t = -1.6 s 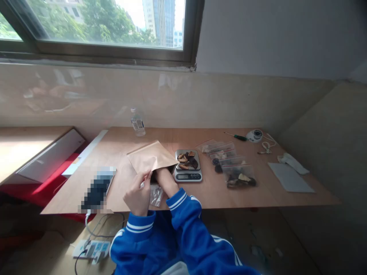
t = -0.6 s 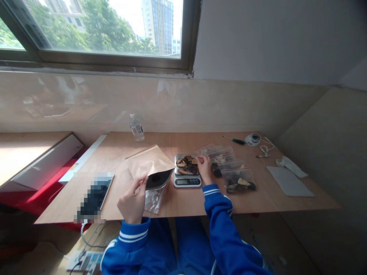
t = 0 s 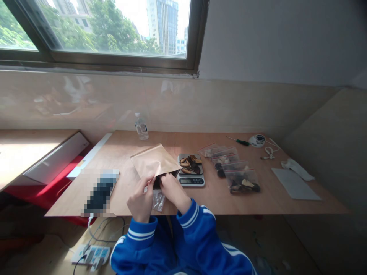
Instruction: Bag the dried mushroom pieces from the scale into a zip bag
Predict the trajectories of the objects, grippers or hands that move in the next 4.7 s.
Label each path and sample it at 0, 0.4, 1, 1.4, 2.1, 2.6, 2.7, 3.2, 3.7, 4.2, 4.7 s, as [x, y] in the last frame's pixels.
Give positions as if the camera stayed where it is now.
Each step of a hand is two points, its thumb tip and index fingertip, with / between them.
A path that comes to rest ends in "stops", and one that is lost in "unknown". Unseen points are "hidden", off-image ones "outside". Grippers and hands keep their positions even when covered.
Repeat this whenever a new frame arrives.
brown paper pouch with red label: [155, 163] [155, 163] [156, 163] [160, 165] [153, 161] [153, 161] [153, 162] [149, 156] [145, 152] stops
clear zip bag: [158, 200] [158, 200] [158, 200] [158, 200] [158, 200] [158, 200] [158, 200] [158, 200] [158, 200] [157, 185] [158, 186]
left hand: [153, 179]/[152, 176] [151, 180]/[150, 176] [144, 161]/[143, 161] [149, 164]/[147, 163] [148, 171]/[147, 170] [148, 173]/[145, 170] [147, 172]/[145, 169] [133, 147]/[129, 145] [137, 168]/[127, 160] [167, 191]/[166, 185] [165, 187]/[165, 188]
right hand: [162, 182]/[156, 179] [160, 181]/[156, 180] [202, 183]/[198, 179] [174, 176]/[166, 170] unknown

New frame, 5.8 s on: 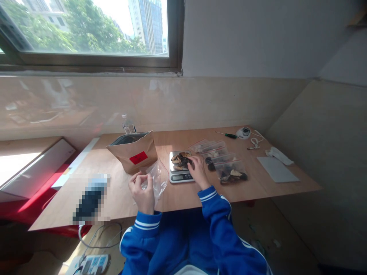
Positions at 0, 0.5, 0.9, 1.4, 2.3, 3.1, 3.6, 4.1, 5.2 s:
clear zip bag: [153, 182] [158, 178] [160, 180] [160, 181] [163, 177] [154, 178] [154, 178] [154, 178] [157, 178]
bunch of dried mushroom pieces: [182, 160] [182, 160] [182, 161] [182, 161] [176, 161] [159, 182] [158, 182] [157, 182] [162, 182]
left hand: [149, 176]/[148, 179] [155, 170]/[154, 174] [157, 175]/[156, 179] [157, 176]/[156, 179] [161, 170]/[162, 172] [151, 176]/[150, 179] stops
right hand: [190, 163]/[188, 159] [186, 165]/[186, 161] [187, 165]/[187, 160] [190, 163]/[188, 161] [180, 163]/[179, 162] [177, 164]/[175, 158] [182, 162]/[178, 161] [184, 161]/[179, 159] [173, 162]/[172, 158]

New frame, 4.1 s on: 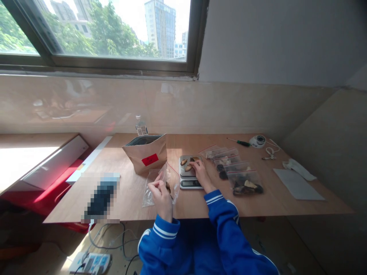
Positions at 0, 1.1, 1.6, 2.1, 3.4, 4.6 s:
clear zip bag: [167, 183] [169, 183] [169, 182] [171, 185] [173, 186] [179, 186]
bunch of dried mushroom pieces: [168, 186] [172, 187] [171, 184] [173, 183] [176, 180] [178, 184]
left hand: [160, 181]/[160, 185] [160, 180]/[159, 183] [162, 176]/[161, 179] [166, 172]/[163, 175] [169, 174]/[164, 179] [171, 180]/[170, 183]
right hand: [195, 166]/[189, 164] [182, 166]/[182, 162] [180, 155]/[183, 158] [178, 166]/[174, 164] [186, 166]/[185, 155] [184, 189]/[188, 175]

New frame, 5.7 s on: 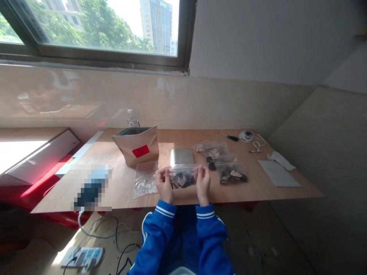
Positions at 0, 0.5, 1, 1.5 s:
right hand: [202, 167]/[198, 170] [202, 173]/[200, 173] [202, 173]/[201, 172] [184, 174]/[182, 166]

